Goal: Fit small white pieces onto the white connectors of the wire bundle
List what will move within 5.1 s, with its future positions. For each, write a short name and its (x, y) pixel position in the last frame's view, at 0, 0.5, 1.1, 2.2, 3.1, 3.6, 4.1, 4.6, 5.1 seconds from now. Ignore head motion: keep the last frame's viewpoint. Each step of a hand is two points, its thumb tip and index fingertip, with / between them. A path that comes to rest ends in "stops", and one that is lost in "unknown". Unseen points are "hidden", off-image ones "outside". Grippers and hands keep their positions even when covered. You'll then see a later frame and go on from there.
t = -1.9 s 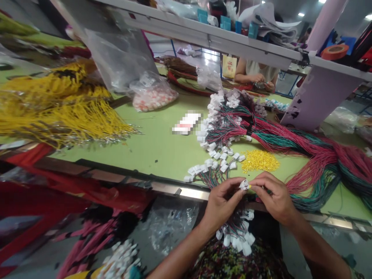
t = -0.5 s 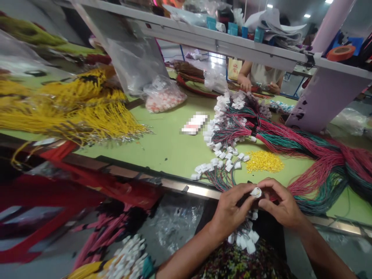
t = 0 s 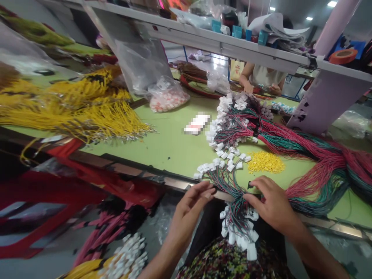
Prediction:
wire bundle with white connectors: (227, 177) (224, 166) (224, 175) (232, 200) (232, 193) (226, 190) (225, 192) (226, 197) (227, 199)
left hand: (210, 190)/(208, 183) (222, 195)/(221, 184) (239, 184)/(237, 180) (251, 202)/(244, 191) (251, 200)/(243, 195) (243, 190)/(236, 188) (244, 191)/(236, 189) (248, 198)/(240, 185) (249, 199)/(240, 192)
right hand: (246, 195)/(250, 190) (235, 194)/(230, 184) (241, 212)/(233, 214) (253, 205)/(252, 199) (251, 197)/(250, 195) (257, 177)/(252, 175) (253, 174)/(250, 176) (253, 193)/(245, 193) (251, 193)/(248, 194)

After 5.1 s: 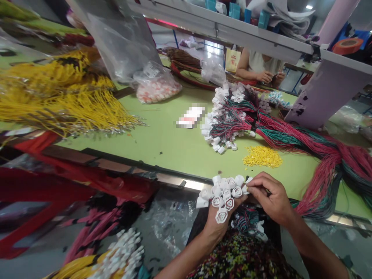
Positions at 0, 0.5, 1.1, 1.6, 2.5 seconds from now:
right hand: (249, 188)/(246, 190) (248, 193)/(247, 185) (252, 227)/(249, 224) (253, 196)/(254, 188) (248, 170)/(245, 171)

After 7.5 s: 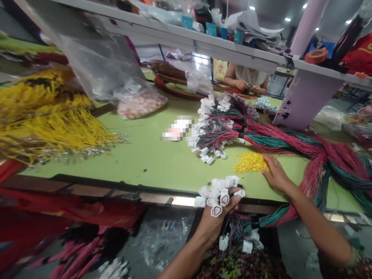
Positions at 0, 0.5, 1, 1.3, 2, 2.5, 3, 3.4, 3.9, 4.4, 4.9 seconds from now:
wire bundle with white connectors: (219, 195) (217, 193) (218, 193) (218, 194) (218, 195) (224, 200) (232, 199) (225, 193) (225, 194) (225, 197) (224, 204)
left hand: (241, 195)/(238, 191) (239, 193)/(238, 188) (241, 193)/(239, 188) (240, 195)/(237, 188) (240, 195)/(236, 189) (249, 201)/(243, 188) (253, 210)/(249, 199) (248, 194)/(243, 190) (248, 195)/(243, 190) (250, 202)/(244, 193) (248, 206)/(244, 197)
right hand: (263, 170)/(260, 157) (265, 170)/(259, 161) (258, 165)/(253, 156) (263, 169)/(256, 160) (270, 161)/(262, 156) (248, 202)/(246, 192) (261, 202)/(258, 199) (269, 186)/(266, 187) (270, 186)/(267, 184) (265, 186)/(263, 189) (255, 201)/(249, 204)

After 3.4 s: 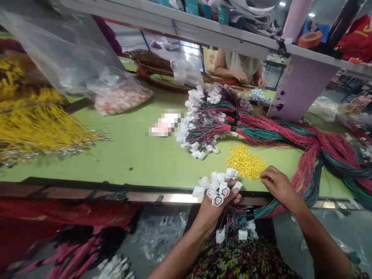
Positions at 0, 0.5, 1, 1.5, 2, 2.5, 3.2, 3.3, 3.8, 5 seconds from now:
wire bundle with white connectors: (217, 188) (217, 188) (217, 192) (216, 199) (217, 201) (219, 201) (219, 207) (220, 208) (225, 204) (214, 195)
left hand: (240, 188)/(236, 184) (240, 188)/(236, 184) (243, 195)/(237, 186) (241, 199)/(237, 190) (244, 201)/(239, 196) (246, 200)/(242, 191) (246, 200)/(240, 204) (245, 201)/(240, 203) (252, 215)/(245, 213) (239, 192)/(234, 192)
right hand: (264, 179)/(260, 180) (264, 179)/(261, 176) (259, 179)/(257, 182) (247, 195)/(241, 197) (245, 195)/(244, 197) (243, 196)/(244, 192) (247, 199)/(247, 189) (247, 197)/(246, 189) (251, 214)/(246, 206) (252, 184)/(248, 186)

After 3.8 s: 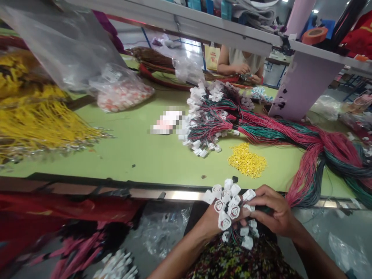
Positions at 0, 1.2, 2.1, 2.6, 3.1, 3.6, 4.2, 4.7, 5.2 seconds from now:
wire bundle with white connectors: (227, 201) (216, 192) (217, 200) (220, 202) (214, 198) (222, 208) (219, 197) stops
left hand: (254, 213)/(247, 211) (241, 190)/(236, 190) (246, 199)/(241, 194) (248, 200)/(240, 199) (241, 195)/(238, 193) unknown
right hand: (253, 212)/(248, 204) (254, 182)/(250, 184) (248, 195)/(243, 196) (246, 196)/(249, 190) (258, 221)/(254, 220) (252, 198)/(251, 192) (262, 180)/(259, 182) (258, 178)/(256, 182) (261, 182)/(258, 184)

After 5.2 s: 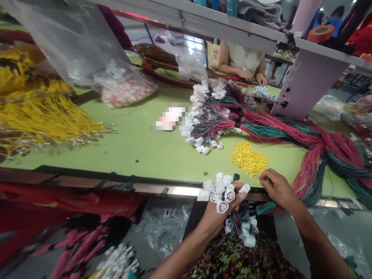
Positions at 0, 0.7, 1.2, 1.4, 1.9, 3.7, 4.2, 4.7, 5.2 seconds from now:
wire bundle with white connectors: (221, 192) (222, 192) (221, 199) (221, 199) (222, 201) (227, 208) (224, 203) (222, 200) (222, 199)
left hand: (246, 193)/(245, 189) (246, 193)/(245, 189) (247, 197)/(247, 191) (250, 195)/(250, 190) (251, 194)/(254, 190) (255, 198)/(253, 187) (249, 200)/(249, 198) (246, 198)/(247, 194) (247, 198)/(247, 192)
right hand: (262, 180)/(259, 182) (261, 182)/(257, 184) (255, 192)/(250, 194) (256, 194)/(249, 195) (252, 193)/(250, 193) (258, 196)/(255, 196) (259, 180)/(256, 183) (255, 182)/(255, 185) (258, 184)/(253, 184)

